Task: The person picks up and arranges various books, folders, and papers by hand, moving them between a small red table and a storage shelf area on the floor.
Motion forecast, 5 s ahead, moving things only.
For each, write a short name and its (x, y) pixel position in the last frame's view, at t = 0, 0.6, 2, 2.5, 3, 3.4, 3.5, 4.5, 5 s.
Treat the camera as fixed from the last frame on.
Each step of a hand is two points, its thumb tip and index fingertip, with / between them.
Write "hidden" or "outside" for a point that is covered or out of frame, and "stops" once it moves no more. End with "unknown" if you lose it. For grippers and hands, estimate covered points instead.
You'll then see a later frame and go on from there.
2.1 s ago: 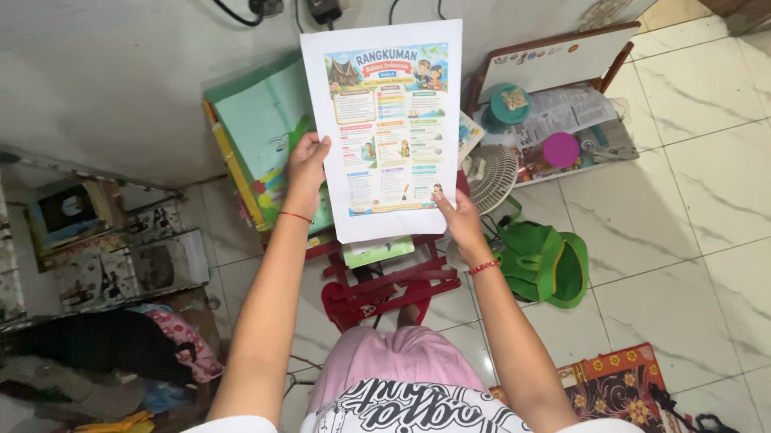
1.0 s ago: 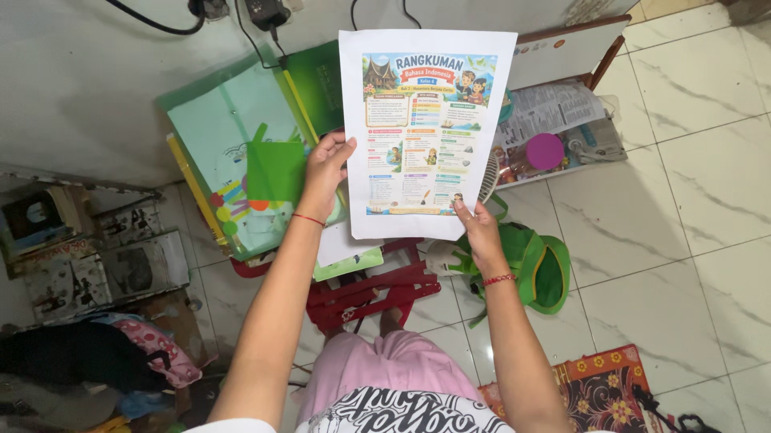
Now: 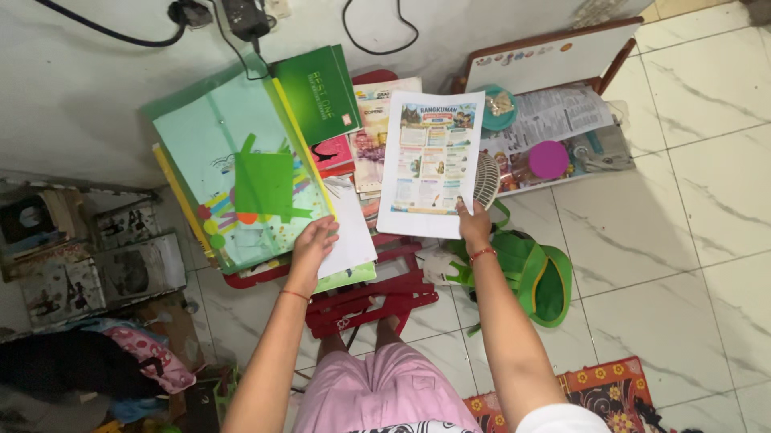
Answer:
colorful Rangkuman printed sheet: (431, 164) (397, 149) (386, 158) stops
translucent green plastic folder: (239, 168) (235, 178) (261, 177) (265, 199) (237, 231) (184, 252) (175, 262) (123, 294) (82, 296)
left hand: (324, 224)/(333, 220) (266, 264)/(277, 257) (225, 244)/(239, 244) (211, 262)/(230, 255) (183, 302)/(194, 275) (139, 333)/(155, 313) (132, 342)/(146, 323) (84, 386)/(98, 367) (36, 368)/(54, 350)
right hand: (460, 204)/(462, 202) (436, 194)/(459, 182) (285, 215)/(299, 198) (308, 233)/(313, 215) (291, 282)/(294, 248) (214, 285)/(225, 245) (201, 291)/(211, 256) (132, 306)/(156, 269) (145, 279)/(141, 287)

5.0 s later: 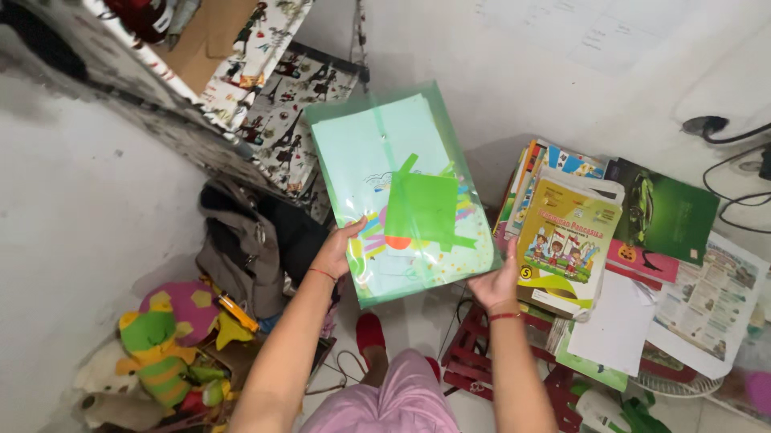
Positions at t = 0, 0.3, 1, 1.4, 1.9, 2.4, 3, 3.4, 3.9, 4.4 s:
translucent green plastic folder: (401, 195) (403, 197) (410, 205) (411, 222) (400, 220) (388, 221) (391, 216) (398, 216) (402, 224) (389, 230)
book stack with gray cover: (341, 208) (341, 208) (341, 208) (341, 208) (341, 208) (341, 208) (341, 208) (341, 208) (356, 238) (351, 240)
left hand: (364, 219)/(370, 216) (369, 218)/(376, 216) (392, 220)/(393, 219) (398, 236)/(400, 235) (392, 242)/(395, 239) (386, 240)/(386, 236) (367, 232)/(371, 223) (336, 239)/(340, 236) (339, 241)/(342, 239) (341, 247)/(340, 243)
right hand: (517, 237)/(472, 231) (496, 252)/(468, 232) (461, 237)/(451, 231) (457, 238)/(450, 236) (442, 223)/(435, 222) (422, 232)/(417, 230) (420, 224)/(415, 219) (427, 226)/(421, 224) (428, 236)/(427, 231) (409, 219)/(418, 208)

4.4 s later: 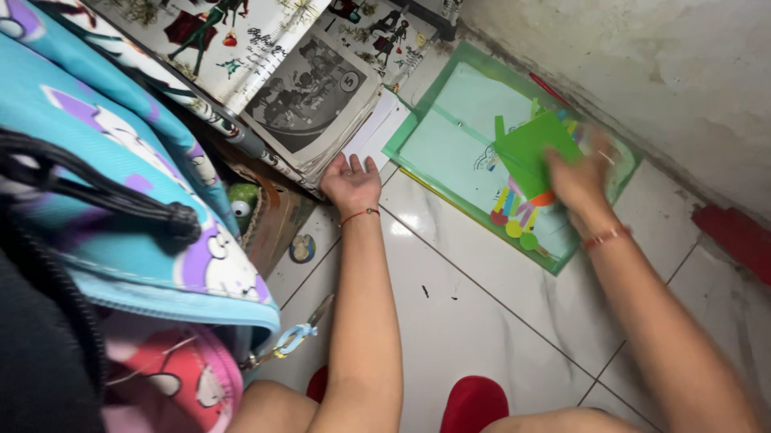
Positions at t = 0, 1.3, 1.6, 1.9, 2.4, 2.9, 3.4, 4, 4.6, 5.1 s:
translucent green plastic folder: (511, 156) (511, 156) (511, 156) (511, 156) (511, 156) (511, 156) (511, 156) (498, 127) (540, 117) (641, 67)
book stack with gray cover: (310, 102) (278, 113) (270, 112) (288, 128) (397, 159) (428, 203) (429, 212) (443, 225) stops
left hand: (338, 159)/(340, 149) (268, 189)/(277, 182) (240, 178)/(254, 157) (242, 161)/(259, 151) (338, 184)/(342, 173) (375, 227)/(377, 208) (360, 201)/(313, 188) (462, 169)/(455, 143) (474, 169)/(472, 143) (457, 127)/(453, 113)
right hand: (548, 149)/(588, 125) (293, 133)/(304, 140) (296, 131)/(307, 127) (329, 153)/(357, 128) (450, 211)/(443, 195) (484, 240)/(475, 229) (562, 141)/(551, 158) (567, 153)/(554, 160) (581, 171)/(586, 153) (700, 112)/(722, 80)

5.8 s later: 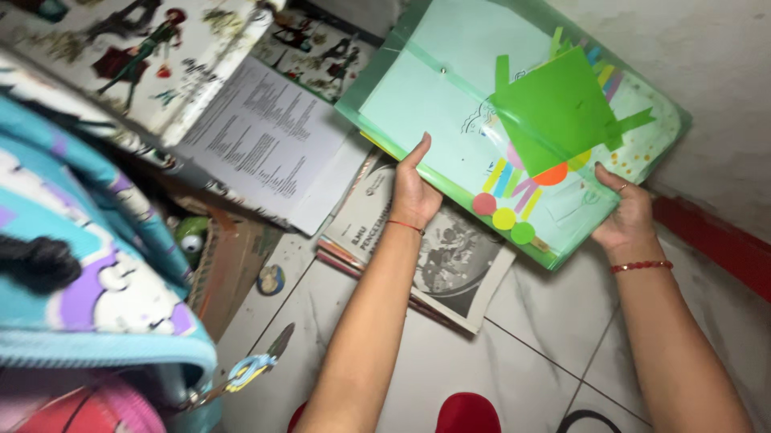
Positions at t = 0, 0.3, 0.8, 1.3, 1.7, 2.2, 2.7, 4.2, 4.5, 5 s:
translucent green plastic folder: (512, 118) (353, 133) (229, 144) (212, 147) (206, 149) (207, 152) (212, 159) (238, 177) stops
book stack with gray cover: (422, 253) (422, 253) (422, 253) (422, 253) (422, 253) (422, 253) (422, 253) (409, 268) (421, 270) (434, 258)
left hand: (425, 137)/(438, 124) (340, 146)/(351, 135) (266, 196)/(253, 189) (267, 219)/(257, 222) (262, 228)/(261, 226) (270, 231)/(247, 232) (285, 244)/(267, 246) (368, 268)/(369, 288) (381, 266)/(384, 263) (389, 247)/(390, 246)
right hand: (601, 170)/(589, 148) (483, 153)/(474, 137) (315, 141)/(310, 139) (304, 168)/(301, 166) (307, 177)/(305, 176) (325, 167)/(313, 172) (325, 177)/(320, 185) (419, 222)/(446, 237) (435, 219)/(449, 233) (456, 216)/(470, 230)

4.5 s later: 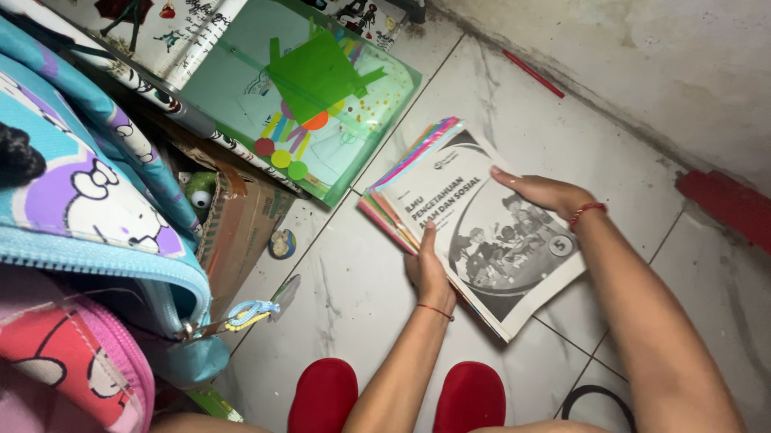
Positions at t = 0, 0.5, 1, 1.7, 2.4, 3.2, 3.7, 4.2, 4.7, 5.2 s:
book stack with gray cover: (478, 229) (495, 216) (511, 201) (465, 119) (263, 122) (195, 119) (195, 126) (194, 123) (177, 132) (199, 109)
left hand: (429, 224)/(430, 221) (440, 203)/(438, 203) (439, 191)/(456, 182) (382, 129)/(409, 116) (220, 155)/(247, 139) (216, 182)/(228, 171) (198, 184)/(208, 171) (183, 182)/(177, 173) (200, 199)/(208, 200) (212, 196)/(235, 206)
right hand: (490, 174)/(498, 191) (516, 171)/(524, 188) (582, 164)/(559, 188) (631, 86)/(546, 94) (337, 114)/(335, 109) (265, 114)/(289, 99) (253, 115)/(272, 101) (251, 122)/(254, 116) (223, 138)/(254, 117) (277, 111)/(302, 97)

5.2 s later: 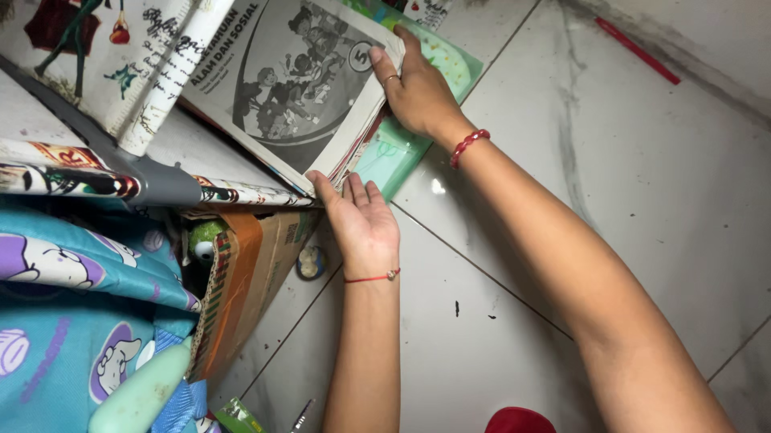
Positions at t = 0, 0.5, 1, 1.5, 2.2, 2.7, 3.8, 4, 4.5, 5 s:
left hand: (308, 178)/(328, 178) (485, 121)/(490, 103) (638, 156)/(597, 123) outside/(754, 182) unknown
right hand: (375, 52)/(402, 23) (535, 42)/(519, 50) (760, 143)/(677, 153) outside unknown

